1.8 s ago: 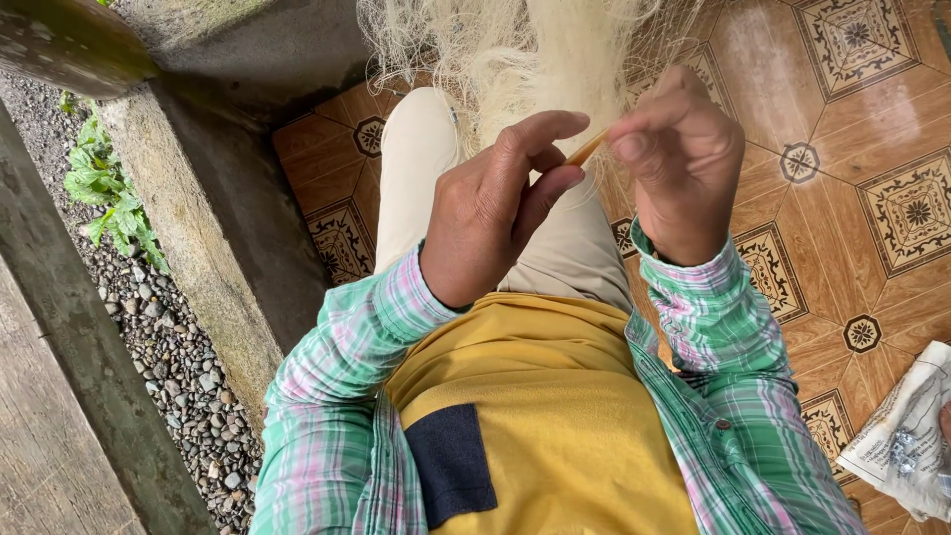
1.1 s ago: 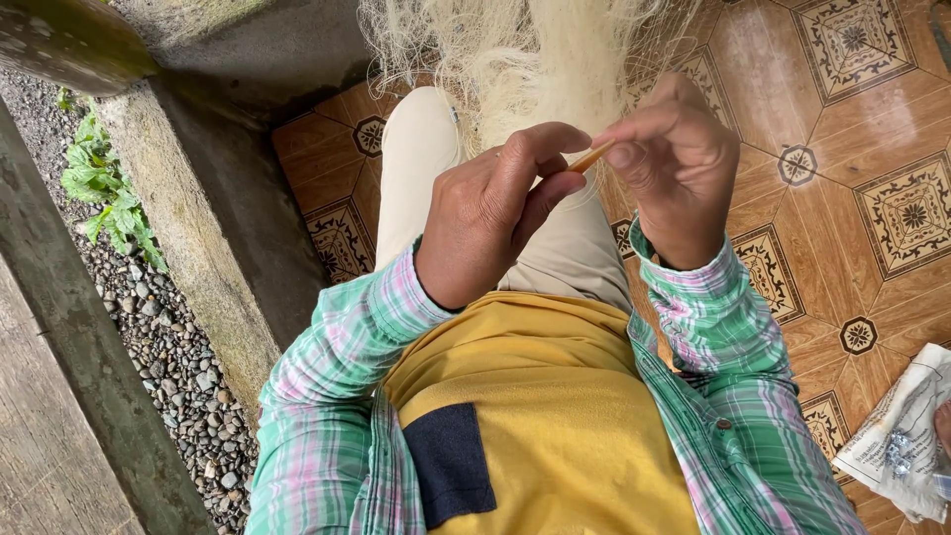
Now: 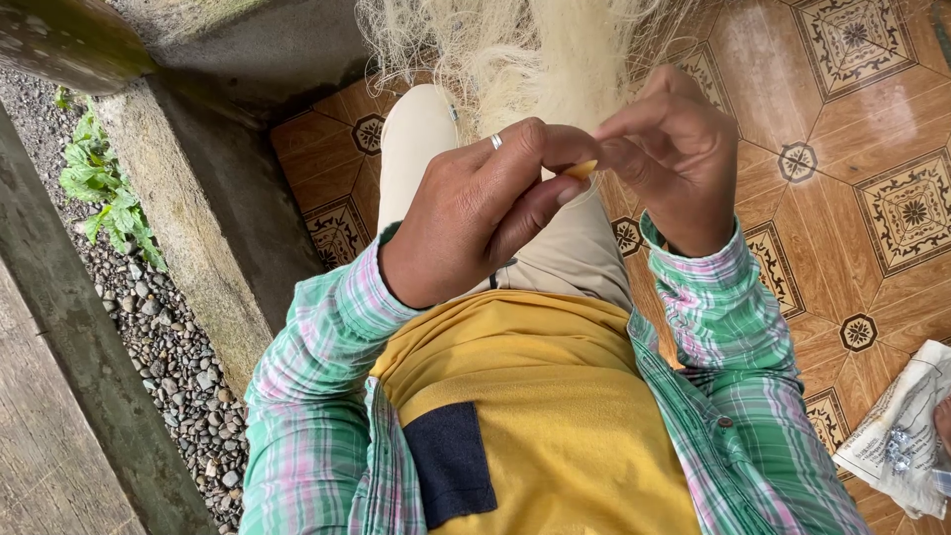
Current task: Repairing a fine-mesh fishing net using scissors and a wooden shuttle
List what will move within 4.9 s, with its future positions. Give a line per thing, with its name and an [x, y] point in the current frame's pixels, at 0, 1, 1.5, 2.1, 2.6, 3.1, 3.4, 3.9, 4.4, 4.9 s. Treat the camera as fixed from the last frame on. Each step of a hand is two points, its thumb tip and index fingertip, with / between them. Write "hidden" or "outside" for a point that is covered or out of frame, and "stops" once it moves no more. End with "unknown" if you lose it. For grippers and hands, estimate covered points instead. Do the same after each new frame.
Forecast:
orange wooden netting shuttle: [576, 171] [510, 183] [463, 247] [440, 292] [513, 203] [466, 191] [464, 190] [480, 194] [492, 197] [501, 196]
cream fine-mesh fishing net: [539, 62] [535, 70] [538, 85] [538, 87] [537, 78] [534, 72] stops
left hand: [571, 183]/[589, 157] [554, 203]/[545, 140] [573, 271]/[509, 253] [510, 241]/[448, 281] [567, 203]/[540, 197] [555, 166]/[534, 151] [544, 162]/[513, 178] [538, 177]/[536, 179] [552, 190]/[547, 186] [569, 181]/[549, 182]
right hand: [600, 141]/[599, 134] [611, 132]/[608, 127] [617, 136]/[612, 125] [623, 119]/[621, 116] [612, 118]/[614, 112] [609, 123]/[608, 117] [608, 118]/[609, 115] [593, 126]/[594, 118] [589, 133]/[587, 124] [596, 150]/[600, 140]

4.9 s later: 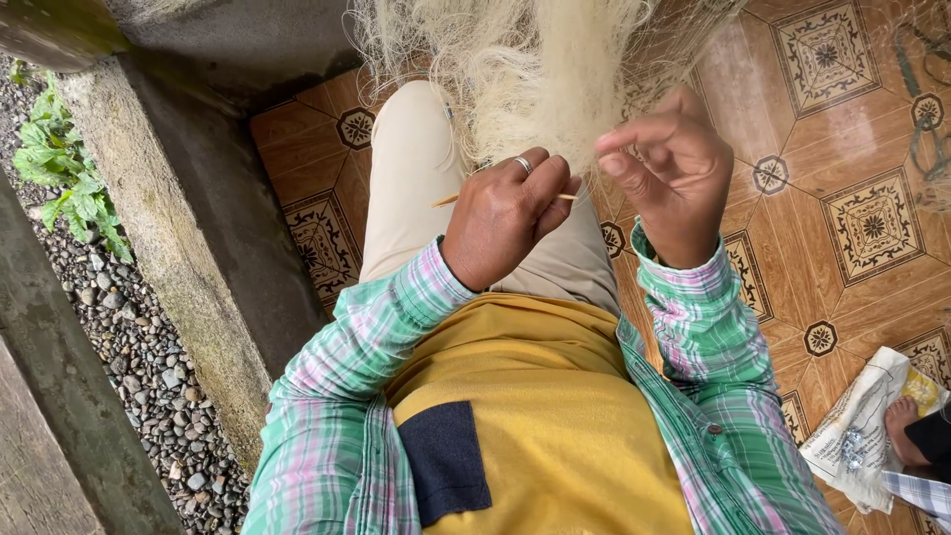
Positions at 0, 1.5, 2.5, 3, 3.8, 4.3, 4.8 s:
orange wooden netting shuttle: [504, 198] [580, 222] [542, 186] [496, 258] [567, 142] [589, 134] [650, 174]
cream fine-mesh fishing net: [544, 71] [556, 78] [548, 80] [548, 87] [553, 67] [556, 59] [555, 56]
left hand: [572, 185]/[553, 185] [573, 224]/[585, 223] [537, 192]/[552, 199] [499, 203]/[518, 200] [540, 153]/[553, 130] [562, 141]/[574, 118] [586, 151]/[636, 143]
right hand: [605, 155]/[608, 145] [617, 154]/[623, 147] [610, 165]/[617, 169] [686, 101]/[697, 94] [629, 136]/[638, 135] [624, 143]/[634, 141] [605, 173]/[604, 174]

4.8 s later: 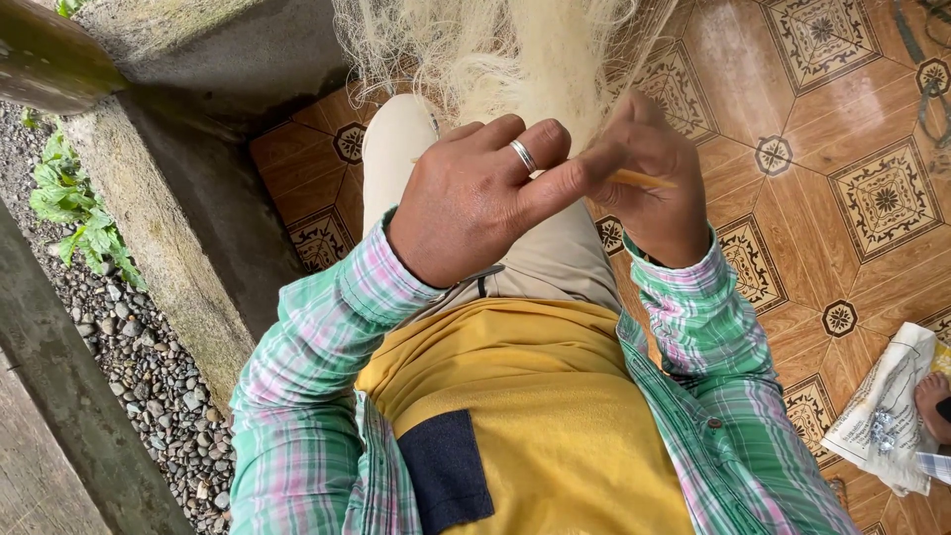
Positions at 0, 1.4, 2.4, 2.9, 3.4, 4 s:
orange wooden netting shuttle: [617, 175] [628, 340] [532, 173] [543, 181] [558, 178] [612, 252]
cream fine-mesh fishing net: [516, 65] [514, 99] [509, 91] [513, 87] [515, 85] [517, 95]
left hand: [553, 157]/[599, 146] [619, 354]/[629, 339] [515, 185]/[524, 161] [527, 185]/[540, 165] [541, 182]/[549, 157] [615, 237]/[640, 244]
right hand: [576, 176]/[576, 177] [599, 129]/[605, 122] [610, 151]/[609, 150] [609, 156]/[607, 154] [602, 165]/[599, 152] [578, 143]/[583, 149]

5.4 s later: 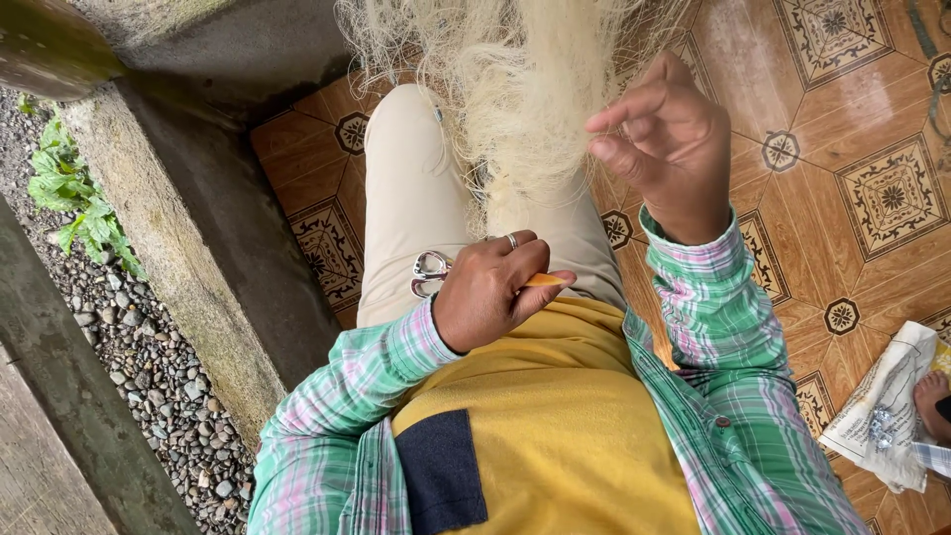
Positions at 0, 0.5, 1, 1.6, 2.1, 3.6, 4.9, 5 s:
orange wooden netting shuttle: [528, 279] [520, 281] [509, 255] [494, 254] [498, 193] [447, 189] [447, 178] [445, 172]
left hand: [570, 280]/[533, 273] [553, 272]/[528, 277] [536, 243]/[517, 255] [529, 239]/[505, 252] [556, 190]/[520, 149] [463, 155]/[480, 159] [447, 158]/[461, 155] [444, 155]/[457, 153]
right hand: [592, 140]/[599, 123] [603, 135]/[601, 132] [587, 156]/[588, 157] [614, 131]/[593, 135] [626, 137]/[624, 139] [641, 101]/[630, 143] [700, 108]/[752, 96] [698, 115]/[767, 107]

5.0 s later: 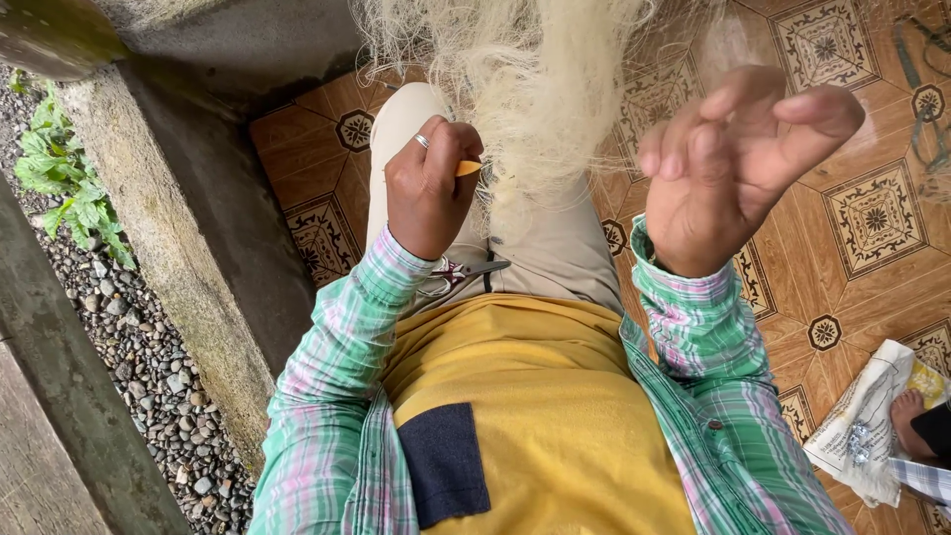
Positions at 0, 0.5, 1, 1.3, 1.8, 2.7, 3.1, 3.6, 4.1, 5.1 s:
orange wooden netting shuttle: [455, 168] [455, 203] [470, 230] [471, 229] [467, 215] [550, 209] [543, 192] [457, 252] [435, 263] [444, 216]
small metal scissors: [456, 273] [456, 273] [456, 273] [456, 273] [456, 273] hidden hidden hidden [488, 267] [546, 229]
cream fine-mesh fishing net: [536, 82] [537, 83] [540, 84] [542, 86] [537, 89] [535, 81] [541, 80] [529, 140] [524, 117] [552, 71]
left hand: [454, 151]/[468, 149] [465, 173]/[483, 184] [507, 201]/[512, 212] [508, 200]/[513, 212] [506, 185]/[509, 194] [589, 176]/[620, 137] [605, 181]/[610, 145] [477, 255]/[474, 274] [457, 265]/[455, 276] [518, 248]/[515, 216]
right hand: [714, 120]/[782, 115] [658, 127]/[599, 153] [626, 131]/[599, 104] [632, 147]/[612, 119] [617, 141]/[622, 145] [669, 171]/[666, 161] [669, 171]/[673, 161] [534, 186]/[535, 188] [553, 182]/[555, 180] [602, 196]/[611, 194]

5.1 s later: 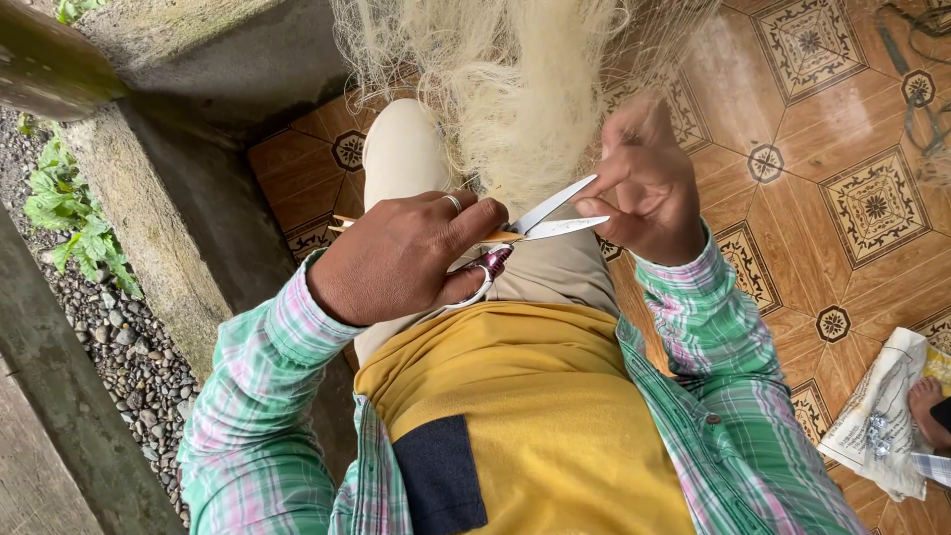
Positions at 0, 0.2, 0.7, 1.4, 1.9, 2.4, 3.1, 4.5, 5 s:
orange wooden netting shuttle: [428, 230] [427, 228] [416, 226] [416, 233] [417, 236] [417, 235] [487, 284] [614, 376] [618, 362]
small metal scissors: [513, 238] [517, 236] [512, 236] [512, 233] [513, 233] [511, 232] [545, 290] [522, 282] [522, 282]
cream fine-mesh fishing net: [523, 86] [528, 85] [530, 83] [531, 84] [532, 85] [531, 85] [513, 99] [523, 106] [529, 110]
left hand: [501, 258]/[497, 227] [502, 258]/[495, 226] [490, 258]/[483, 229] [473, 260]/[478, 237] [473, 265]/[485, 241] [467, 264]/[481, 238] [527, 289]/[520, 281] [601, 355]/[602, 354] [630, 398]/[644, 346]
right hand: [581, 203]/[590, 200] [579, 208]/[599, 204] [584, 219]/[599, 190] [587, 219]/[580, 201] [588, 215]/[578, 199] [585, 215]/[580, 199] [658, 162]/[685, 143] [695, 108]/[665, 85] [675, 116]/[682, 121]

